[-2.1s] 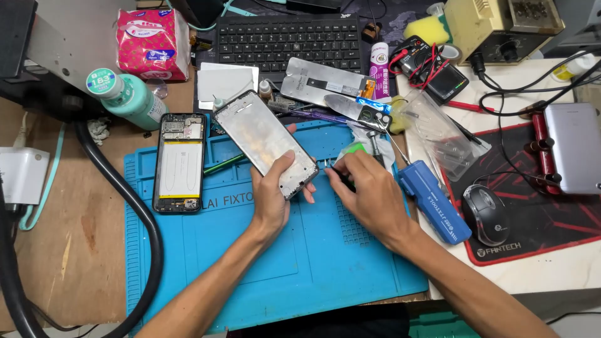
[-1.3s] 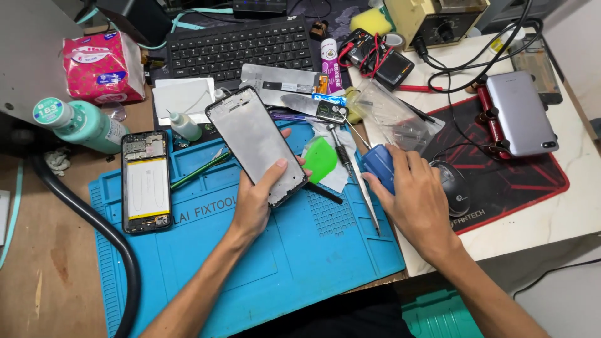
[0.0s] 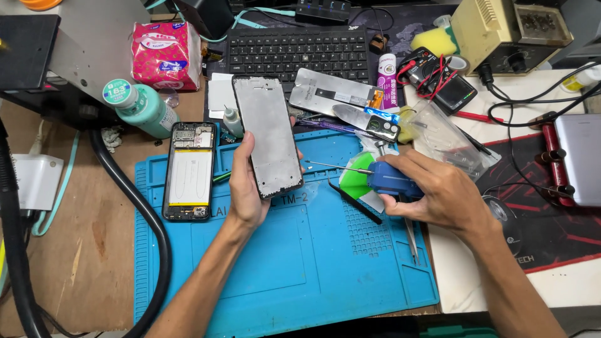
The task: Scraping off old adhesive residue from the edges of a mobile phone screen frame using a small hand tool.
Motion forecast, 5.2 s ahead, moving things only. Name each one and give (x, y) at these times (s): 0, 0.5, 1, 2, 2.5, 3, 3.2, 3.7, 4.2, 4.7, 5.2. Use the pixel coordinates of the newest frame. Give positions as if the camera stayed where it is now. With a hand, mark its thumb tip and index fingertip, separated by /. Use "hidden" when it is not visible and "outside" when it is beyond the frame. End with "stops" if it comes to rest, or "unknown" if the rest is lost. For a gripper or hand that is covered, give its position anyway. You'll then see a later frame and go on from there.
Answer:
silver and black phone screen frame: (267, 137) (270, 137) (270, 138) (274, 141) (275, 140) (276, 141) (272, 140) (268, 143) (255, 141) stops
blue electric glue remover tool: (402, 182) (397, 189) (397, 191) (394, 188) (394, 188) (392, 189) (391, 190) (394, 186) (396, 187) (396, 187) (398, 182)
left hand: (246, 128)/(293, 117) (252, 130)/(296, 117) (250, 131)/(296, 115) (267, 149)/(302, 152) (268, 153)/(299, 159) (274, 162)/(297, 160) (273, 159)/(297, 155) (261, 164)/(298, 164) (240, 146)/(266, 116) (236, 146)/(260, 111) (245, 149)/(282, 132)
right hand: (382, 194)/(381, 162) (378, 204)/(378, 172) (380, 207)/(378, 175) (377, 202)/(375, 170) (375, 203)/(375, 172) (371, 203)/(374, 172) (370, 203)/(370, 174) (376, 201)/(376, 171) (377, 203)/(377, 173) (377, 202)/(378, 172) (378, 197)/(378, 162)

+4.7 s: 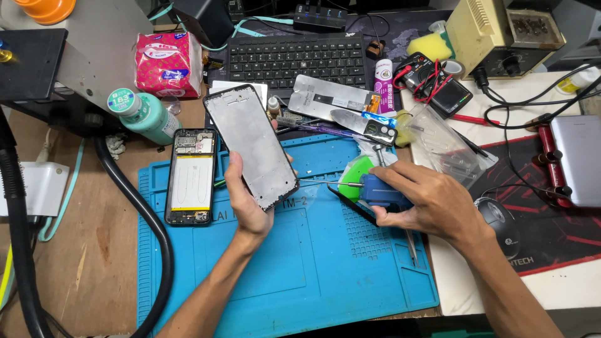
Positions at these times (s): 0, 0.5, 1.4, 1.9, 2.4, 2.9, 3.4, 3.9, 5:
silver and black phone screen frame: (252, 146) (256, 146) (258, 144) (258, 143) (262, 144) (272, 146) stops
left hand: (236, 153)/(258, 119) (244, 156)/(281, 139) (283, 166)/(282, 142) (282, 168)/(283, 146) (282, 174)/(292, 153) (288, 180)/(301, 162) stops

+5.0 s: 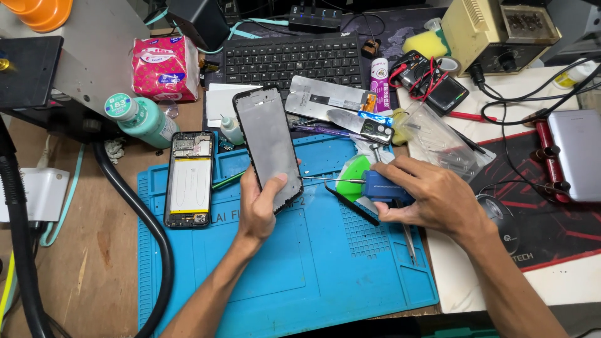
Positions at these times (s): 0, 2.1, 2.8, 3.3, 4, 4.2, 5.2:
silver and black phone screen frame: (268, 148) (284, 160) (280, 167) stops
blue electric glue remover tool: (395, 188) (413, 179) stops
black curved tweezers: (354, 206) (354, 206) (345, 195) (340, 188) (341, 196) stops
left hand: (286, 180)/(297, 163) (298, 176)/(294, 148) (289, 165)/(285, 150) (283, 163)/(281, 149) (281, 163)/(280, 148) (283, 163)/(281, 150) (287, 167)/(285, 151)

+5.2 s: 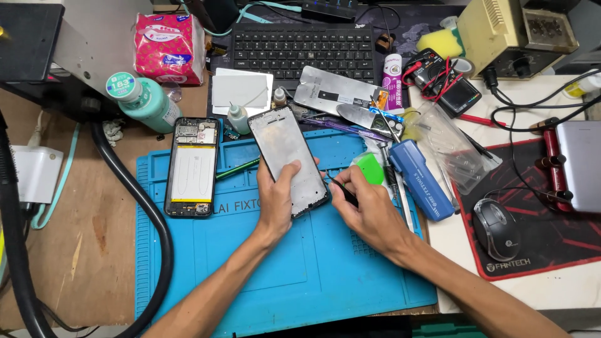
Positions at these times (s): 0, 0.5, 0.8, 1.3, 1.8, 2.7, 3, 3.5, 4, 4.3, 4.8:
silver and black phone screen frame: (288, 161) (286, 161) (286, 162) (282, 161) (286, 164) (290, 162) (288, 167) (282, 166) (283, 169) (281, 168) (288, 173)

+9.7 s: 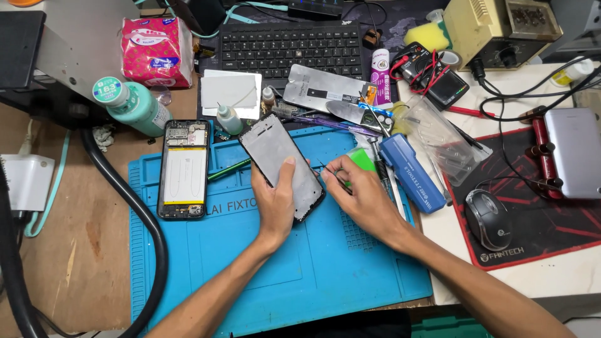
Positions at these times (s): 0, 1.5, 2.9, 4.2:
silver and black phone screen frame: (282, 167) (283, 167) (282, 167) (309, 173)
black curved tweezers: (343, 184) (344, 185) (335, 176) (358, 192)
left hand: (292, 155)/(289, 154) (292, 155)/(286, 157) (295, 157)/(291, 155) (287, 159)/(335, 161)
right hand: (327, 173)/(326, 179) (327, 177)/(328, 183) (322, 166)/(321, 172) (381, 156)/(404, 138)

